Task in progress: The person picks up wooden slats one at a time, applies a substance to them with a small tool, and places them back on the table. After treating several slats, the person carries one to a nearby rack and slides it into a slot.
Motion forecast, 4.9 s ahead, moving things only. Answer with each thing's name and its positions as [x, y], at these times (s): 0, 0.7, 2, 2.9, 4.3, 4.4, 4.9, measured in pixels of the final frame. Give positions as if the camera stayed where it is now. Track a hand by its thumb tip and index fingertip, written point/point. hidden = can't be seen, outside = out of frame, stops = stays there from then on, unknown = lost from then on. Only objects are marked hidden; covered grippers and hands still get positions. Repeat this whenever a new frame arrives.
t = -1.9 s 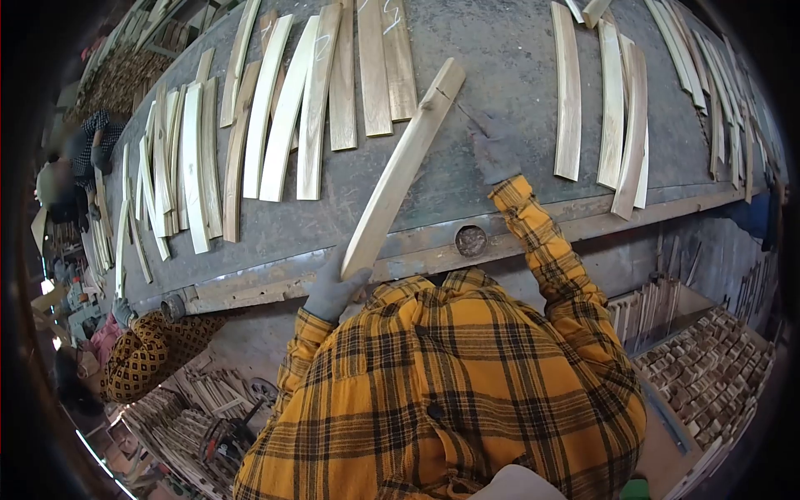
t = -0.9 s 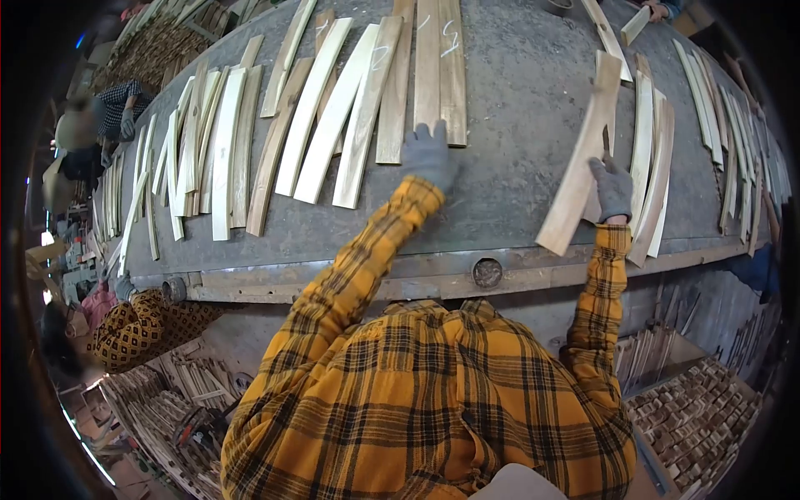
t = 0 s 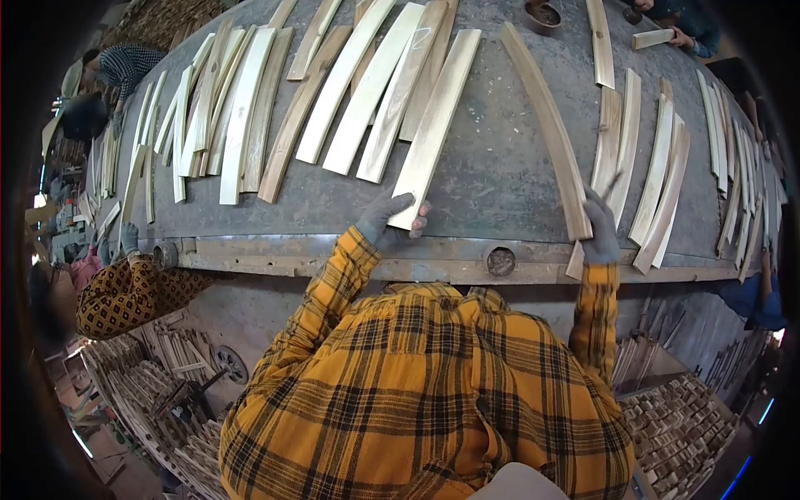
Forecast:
small metal putty knife: [611, 186] hidden [500, 127] [521, 117] [497, 100] [495, 99] hidden
brown chalk-marked wooden slat: [554, 125] [646, 139] [646, 139] [646, 139] hidden hidden hidden
cream and tan wooden slat: [436, 125] [547, 145] [659, 173] [659, 173] hidden hidden hidden
pale chalk-marked wooden slat: [400, 91] [400, 91] [457, 102] [648, 176] hidden hidden hidden
brown wooden slat: [428, 77] [428, 77] [428, 77] [492, 100] [644, 178] stops
white wooden slat: [369, 90] [369, 90] [369, 90] [369, 90] [612, 120] [583, 123] [583, 123]
white wooden slat: [340, 79] [340, 79] [340, 79] [340, 79] [364, 96] [402, 102] [631, 136]
reddish-brown chalk-marked slat: [367, 2] [367, 2] [367, 2] [367, 2] [367, 2] [367, 2] [379, 42]
left hand: [410, 198]/[420, 191] [502, 219]/[501, 190] [448, 212]/[457, 168] [462, 202]/[471, 169] [367, 165]/[397, 146] [392, 180]/[427, 166] [400, 107]/[370, 85]
right hand: [586, 203]/[575, 182] [589, 240]/[616, 243] [480, 159]/[478, 147] [495, 140]/[498, 127] [538, 128]/[536, 122] [464, 124]/[471, 117] [625, 163]/[631, 158]

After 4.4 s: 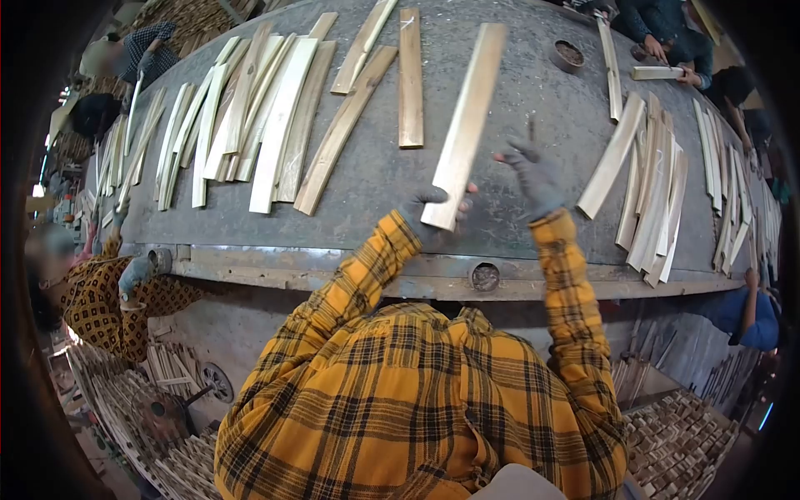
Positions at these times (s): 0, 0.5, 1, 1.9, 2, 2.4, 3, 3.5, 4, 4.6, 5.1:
small metal putty knife: [531, 130] hidden hidden [508, 187] [481, 204] [442, 218] [432, 223] [426, 237] [473, 213] [494, 185] [510, 163]
white wooden slat: [466, 125] [638, 164] [634, 220] stops
reddish-brown chalk-marked slat: [410, 77] [413, 64] [455, 130] [443, 200] [437, 196] [418, 193] [419, 200] [406, 205] [398, 151] [619, 160] [632, 188]
knotty brown wooden slat: [341, 127] [341, 127] [341, 127] [341, 127] [341, 127] [341, 127] [341, 127] [341, 127] [341, 127] [362, 117] [374, 158]
left hand: [442, 195]/[469, 186] [436, 130]/[408, 106] [441, 193]/[453, 171] [385, 226]/[407, 235] [391, 217]/[416, 224] [392, 211]/[418, 217] [391, 212]/[414, 221] [390, 211]/[409, 219] [399, 229]/[386, 204] [352, 190]/[329, 163] [352, 246]/[341, 205]
right hand: [505, 150]/[507, 144] [632, 190]/[635, 185] [536, 162]/[528, 168] [506, 205]/[505, 185] [486, 222]/[484, 197] [457, 241]/[449, 223] [453, 254]/[442, 228] [450, 265]/[439, 239] [477, 236]/[478, 225] [618, 202]/[619, 194] [514, 182]/[512, 165]

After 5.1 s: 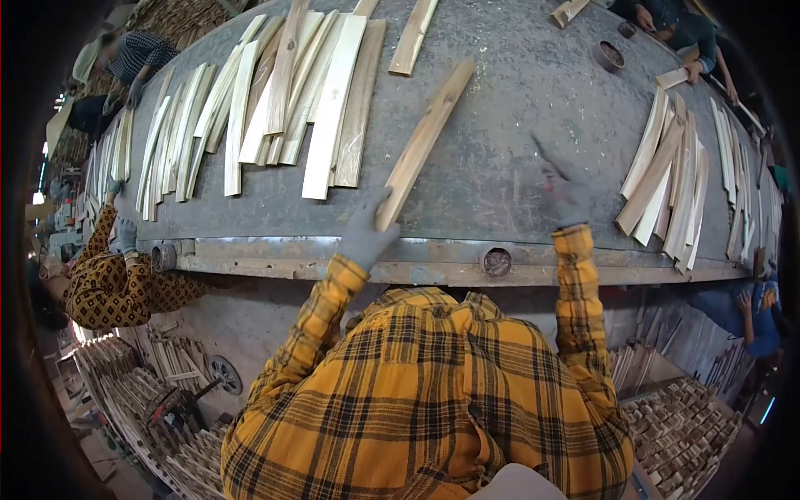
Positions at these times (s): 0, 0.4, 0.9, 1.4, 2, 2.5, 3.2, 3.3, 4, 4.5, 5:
small metal putty knife: [544, 154] [476, 142] [469, 134] [467, 149] [476, 142] [500, 139] [509, 154] [556, 190] [502, 200] [482, 202] [494, 199]
knotty brown wooden slat: [420, 144] [423, 176] [426, 169] [431, 171] [440, 172] [444, 168] [462, 170] [479, 160] [496, 173] [489, 187] [505, 161]
left hand: [396, 229]/[384, 188] [387, 264]/[365, 218] [385, 265]/[367, 227] [389, 264]/[367, 224] [396, 261]/[374, 217] [401, 258]/[382, 220] [418, 254]/[401, 229] [430, 237]/[417, 212] [448, 241]/[436, 199] [447, 220]/[447, 220] [453, 212]/[450, 192]
right hand: [547, 171]/[545, 155] [488, 153]/[478, 142] [484, 153]/[472, 137] [484, 161]/[471, 144] [492, 160]/[484, 148] [510, 159]/[502, 144] [511, 171]/[508, 166] [503, 187]/[498, 189] [506, 210]/[503, 198] [502, 218]/[495, 198] [479, 224]/[481, 218]

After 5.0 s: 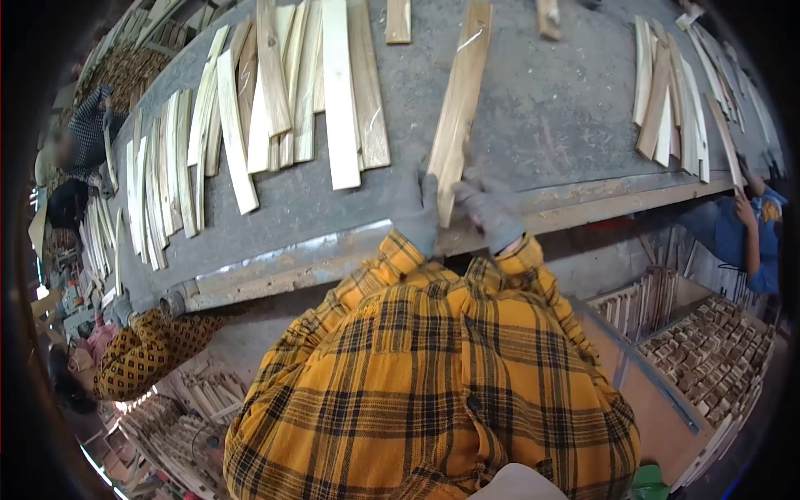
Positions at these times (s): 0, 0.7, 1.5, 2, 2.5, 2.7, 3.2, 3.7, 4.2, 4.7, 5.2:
small metal putty knife: [468, 156] [447, 146] [421, 133] [431, 140] [484, 217] [462, 231] [456, 240] [436, 169] [423, 160] [407, 177] [400, 155]
knotty brown wooden slat: [458, 110] [604, 82] [659, 105] stops
two-tone wooden slat with a knot: [398, 21] outside [394, 92] [399, 99] [401, 129] [402, 141] [398, 134] [416, 119] [407, 112] [404, 112] [400, 109]
left hand: [428, 181]/[420, 162] [407, 29]/[384, 12] [399, 189]/[371, 157] [398, 198]/[367, 161] [389, 207]/[360, 165] [388, 215]/[359, 169] [379, 218]/[355, 172] [386, 222]/[367, 174] [379, 221]/[351, 167] [368, 224]/[334, 164] [372, 227]/[353, 179]
right hand: [457, 186]/[460, 180] [606, 145]/[604, 139] [448, 151]/[433, 133] [445, 164]/[455, 160] [504, 222]/[503, 213] [490, 243]/[491, 236] [470, 245]/[471, 241] [466, 191]/[453, 174] [448, 192]/[442, 176] [440, 199]/[429, 181] [430, 176]/[431, 177]

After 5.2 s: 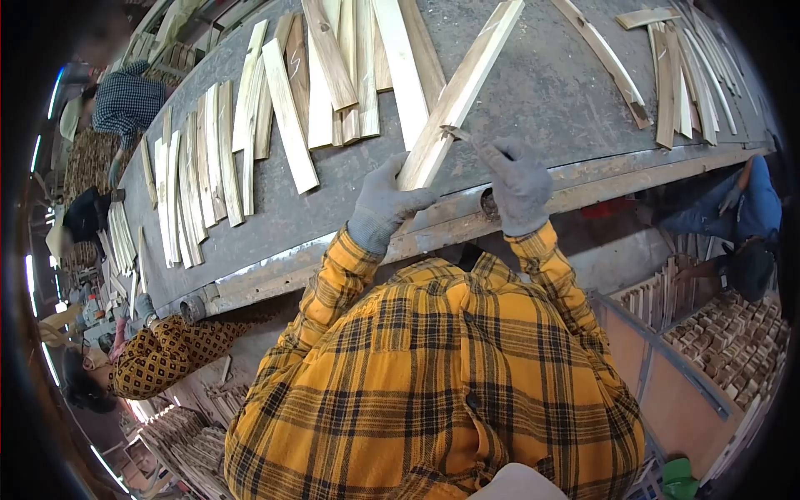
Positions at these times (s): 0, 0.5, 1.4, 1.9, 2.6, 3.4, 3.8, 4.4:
small metal putty knife: [460, 134] [509, 124] hidden hidden [589, 339] [510, 287] [495, 289] [493, 277]
two-tone wooden slat with a knot: [460, 95] [463, 96] outside stops
wooden slat with dark damaged edge: [608, 57] [608, 57] [594, 20] [624, 133] [601, 322] [626, 228] [617, 286] [613, 287]
left hand: [438, 194]/[416, 158] [446, 178]/[457, 162] [453, 147]/[440, 125] [469, 178]/[469, 146] [591, 235]/[613, 242] [584, 213]/[592, 209] [593, 278]/[598, 281] [593, 283]/[595, 282]
right hand: [486, 150]/[486, 153] [494, 148]/[492, 144] [618, 65]/[628, 66] [606, 139]/[603, 145] [577, 358]/[586, 338] [510, 290]/[516, 295] [495, 287]/[491, 295] [491, 276]/[489, 281]

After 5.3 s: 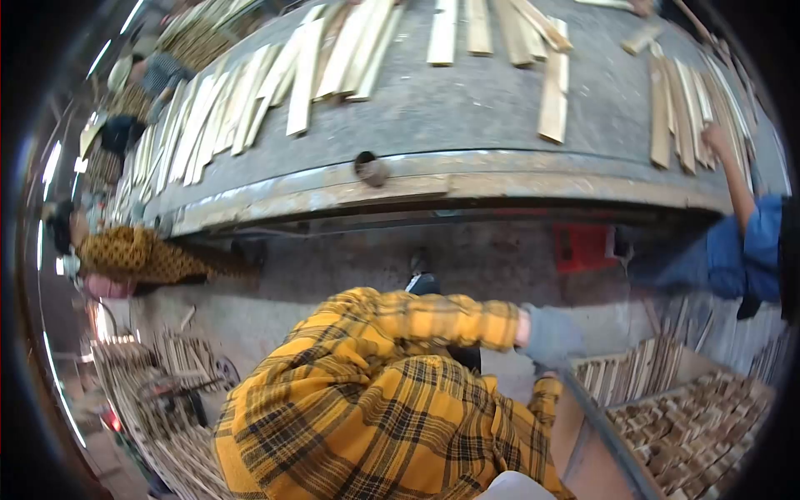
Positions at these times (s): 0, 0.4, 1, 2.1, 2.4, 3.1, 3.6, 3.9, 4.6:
small metal putty knife: [519, 296] [534, 213] [324, 45] [452, 9] [495, 5] [413, 13] [375, 22] [340, 8] [308, 44]
cream wooden slat: [304, 75] [304, 75] [307, 41] outside stops
light brown wooden slat: hidden hidden [291, 20] [341, 6] outside outside stops
white wooden slat with dark knots: hidden hidden hidden [305, 2] [305, 2] outside outside outside [245, 5]
left hand: [561, 366]/[574, 355] [294, 138]/[280, 135] [282, 90]/[287, 91] [300, 48]/[289, 45] [308, 56]/[290, 50] [339, 72]/[318, 56] [307, 76]/[290, 57] [264, 84]/[259, 55] [230, 109]/[233, 71]
right hand: [539, 357]/[543, 357] [531, 233]/[548, 239] [303, 66]/[317, 74] [364, 17]/[372, 37] [452, 22]/[460, 37] [513, 28]/[532, 29] [379, 27]/[382, 21] [348, 14]/[349, 10] [321, 53]/[303, 40]

